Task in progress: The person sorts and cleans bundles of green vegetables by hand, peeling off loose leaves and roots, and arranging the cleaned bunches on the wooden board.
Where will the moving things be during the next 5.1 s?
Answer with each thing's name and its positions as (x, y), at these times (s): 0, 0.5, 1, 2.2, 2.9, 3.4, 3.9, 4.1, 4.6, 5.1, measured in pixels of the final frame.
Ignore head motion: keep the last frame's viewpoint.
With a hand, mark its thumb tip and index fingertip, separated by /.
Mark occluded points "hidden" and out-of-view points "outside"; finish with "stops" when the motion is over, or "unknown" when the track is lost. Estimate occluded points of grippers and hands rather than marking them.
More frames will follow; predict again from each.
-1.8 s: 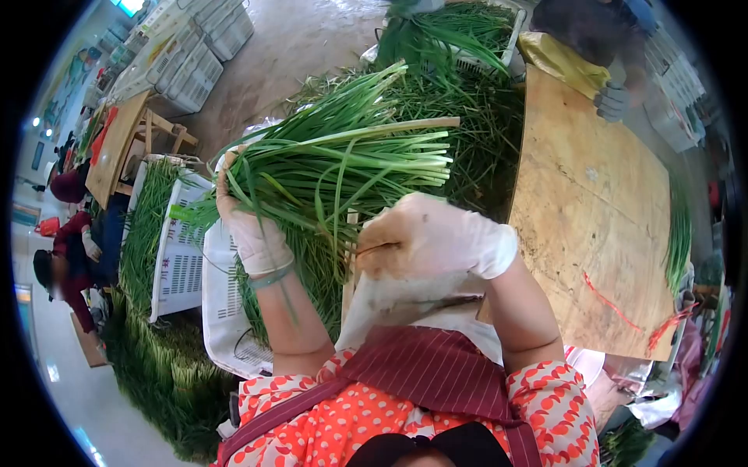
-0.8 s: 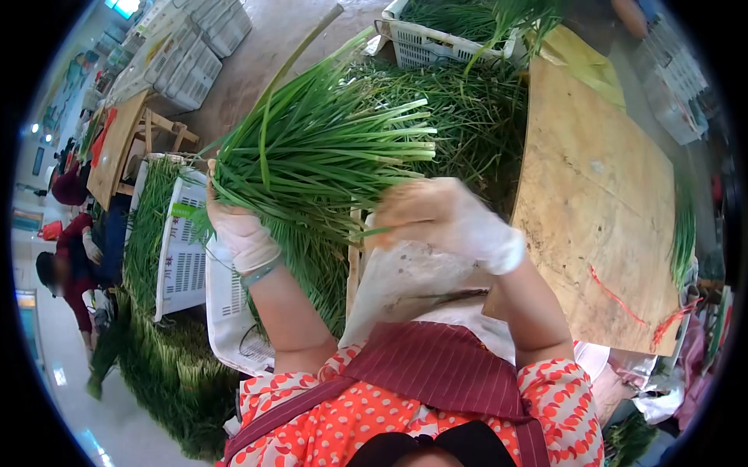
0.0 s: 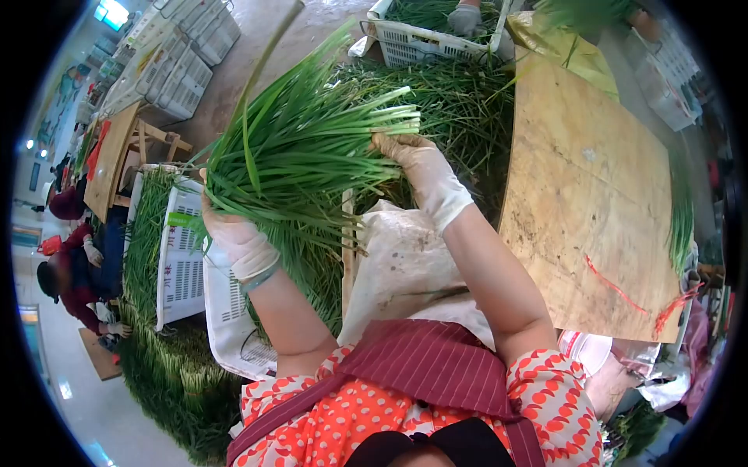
bunch of green garlic chives: (298, 149) (288, 156) (286, 157) (296, 138) (285, 87) (293, 82) (286, 64) (293, 68) (294, 72) (267, 62)
left hand: (209, 187)/(209, 170) (204, 195)/(205, 176) (204, 197)/(206, 176) (208, 176)/(216, 161) (192, 123)/(204, 117) (192, 110)/(200, 100) (206, 91)/(197, 80) (193, 90)/(199, 74) (177, 86)/(204, 57) (181, 72)/(184, 70)
right hand: (378, 138)/(371, 143) (464, 93)/(481, 77) (437, 95)/(432, 89) (326, 199)/(316, 193) (359, 189)/(354, 154) (427, 150)/(422, 150) (351, 210)/(365, 172) (314, 194)/(328, 162) (348, 191)/(354, 197) (459, 151)/(465, 108)

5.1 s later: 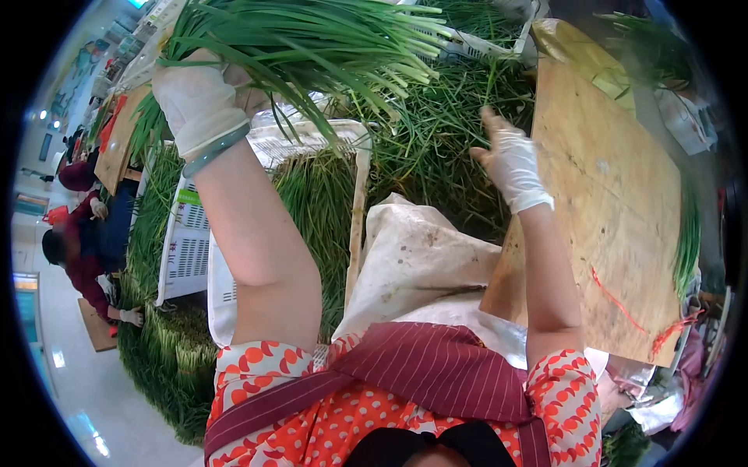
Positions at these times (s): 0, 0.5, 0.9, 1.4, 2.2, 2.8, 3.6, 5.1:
bunch of green garlic chives: (292, 44) (314, 29) (327, 29) (344, 20) (354, 30) (364, 32) (334, 42) (342, 34)
left hand: (206, 47)/(209, 46) (221, 37)/(225, 42) (235, 18)/(211, 33) (209, 23)/(198, 26) (256, 12)/(244, 10) outside/(264, 3) (246, 5)/(243, 9) (246, 9)/(233, 26)
right hand: (475, 150)/(484, 108) (366, 158)/(355, 158) (387, 142)/(369, 146) (348, 134)/(360, 88) (355, 171)/(350, 135) (328, 118)/(328, 101) (367, 155)/(351, 157) (324, 109)/(341, 80)

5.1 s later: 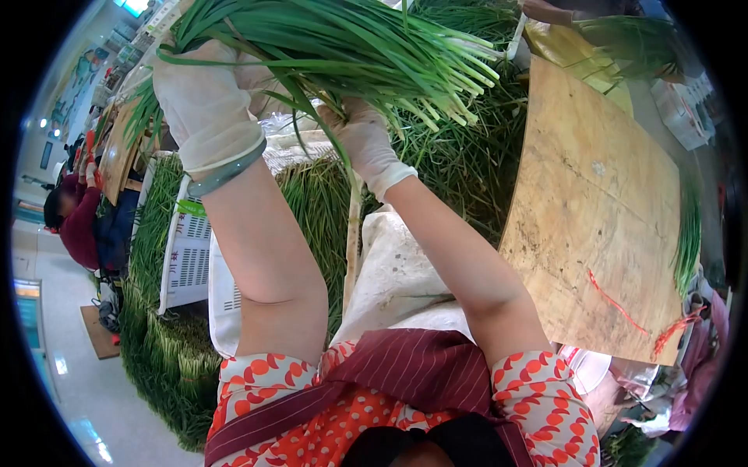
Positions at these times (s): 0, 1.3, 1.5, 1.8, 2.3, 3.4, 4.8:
bunch of green garlic chives: (321, 49) (278, 70) (283, 63) (272, 78) (255, 99) (278, 146) (270, 187)
left hand: (226, 30)/(216, 47) (197, 67)/(184, 55) (203, 72)/(191, 59) (192, 82)/(182, 68) (159, 113)/(163, 100) (169, 158)/(173, 144) (170, 187)/(177, 187)
right hand: (313, 121)/(330, 91) (454, 134)/(472, 97) (399, 160)/(395, 150) (488, 198)/(480, 204) (580, 176)/(577, 176) (388, 99)/(373, 98) (394, 173)/(396, 197)

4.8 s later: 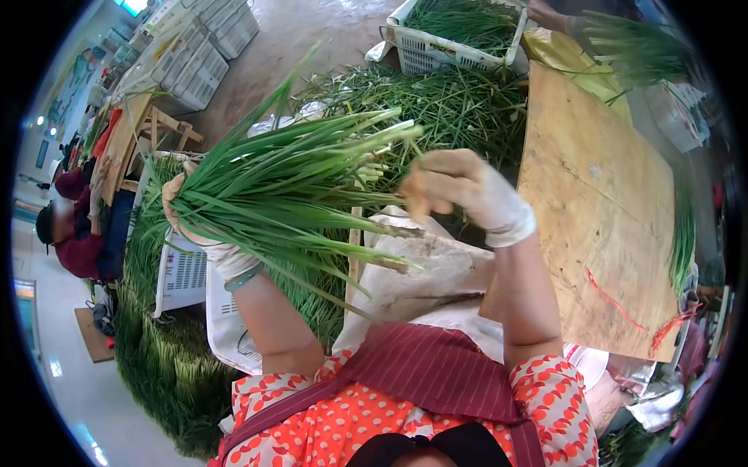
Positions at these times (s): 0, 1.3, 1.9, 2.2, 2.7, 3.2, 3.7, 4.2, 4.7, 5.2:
bunch of green garlic chives: (278, 187) (283, 200) (271, 174) (264, 174) (260, 180) (253, 189) (257, 194) (264, 197) (266, 209) (268, 208)
left hand: (174, 185)/(182, 184) (182, 202)/(185, 198) (177, 160)/(183, 158) (162, 180)/(168, 183) (156, 188)/(162, 189) (153, 193)/(160, 194) (154, 196)/(160, 196) (154, 199)/(160, 199) stops
right hand: (415, 173)/(413, 197) (492, 107)/(504, 95) (384, 159)/(367, 129) (379, 277)/(356, 213) (405, 181)/(397, 173) (455, 143)/(449, 133) (380, 190)/(381, 169) (402, 161)/(399, 136) (400, 188)/(396, 198) (463, 118)/(470, 95)

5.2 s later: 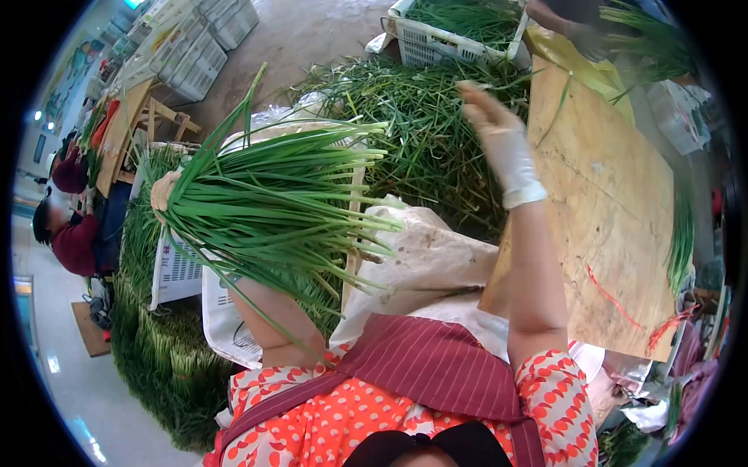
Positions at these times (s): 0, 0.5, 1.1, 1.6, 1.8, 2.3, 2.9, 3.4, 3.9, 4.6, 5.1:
bunch of green garlic chives: (267, 196) (265, 197) (265, 200) (260, 188) (261, 189) (265, 183) (265, 174) (277, 173) (282, 181) (287, 181) (288, 167)
left hand: (149, 190)/(154, 189) (141, 192)/(146, 191) (141, 191)/(145, 189) (143, 194)/(147, 192) (145, 195)/(149, 192) (156, 187)/(157, 179) (176, 178)/(180, 171) (183, 158)/(188, 148) (196, 178)/(208, 160) (205, 177)/(223, 155) (219, 166)/(227, 151)
right hand: (467, 108)/(474, 86) (441, 90)/(426, 86) (361, 188)/(355, 176) (382, 248)/(367, 227) (346, 222)/(340, 211) (393, 159)/(376, 154) (440, 170)/(439, 145) (385, 111)/(377, 115) (451, 80)/(436, 88) (339, 157)/(328, 171) (330, 158)/(361, 153)

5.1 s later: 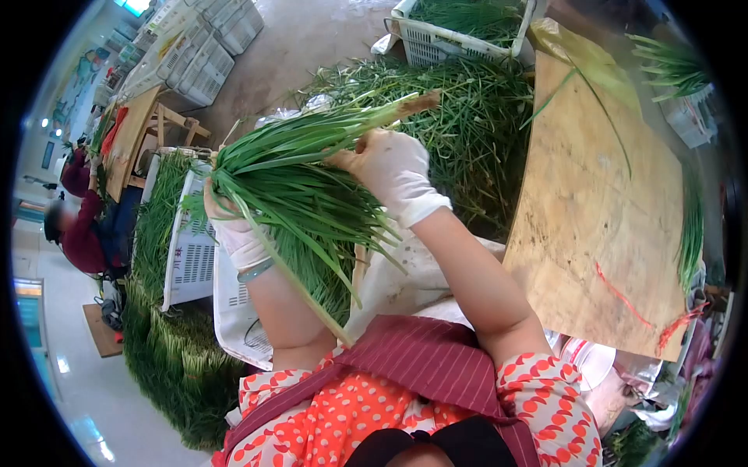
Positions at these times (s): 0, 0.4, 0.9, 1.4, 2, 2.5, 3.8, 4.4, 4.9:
bunch of green garlic chives: (292, 169) (294, 169) (288, 177) (272, 186) (274, 170) (280, 163) (444, 62) (534, 187) (539, 187)
left hand: (224, 170)/(232, 155) (213, 169)/(223, 145) (202, 165)/(212, 144) (191, 186)/(200, 168) (198, 178)/(196, 165) (194, 176)/(197, 160) outside (469, 123)/(477, 123) (481, 115)/(487, 115)
right hand: (332, 159)/(363, 154) (315, 156)/(323, 160) (329, 152)/(322, 152) (522, 60)/(512, 63) (372, 184)/(355, 174) (371, 172)/(357, 173) (602, 264)/(622, 249) (650, 270)/(666, 257) (586, 166)/(581, 162)

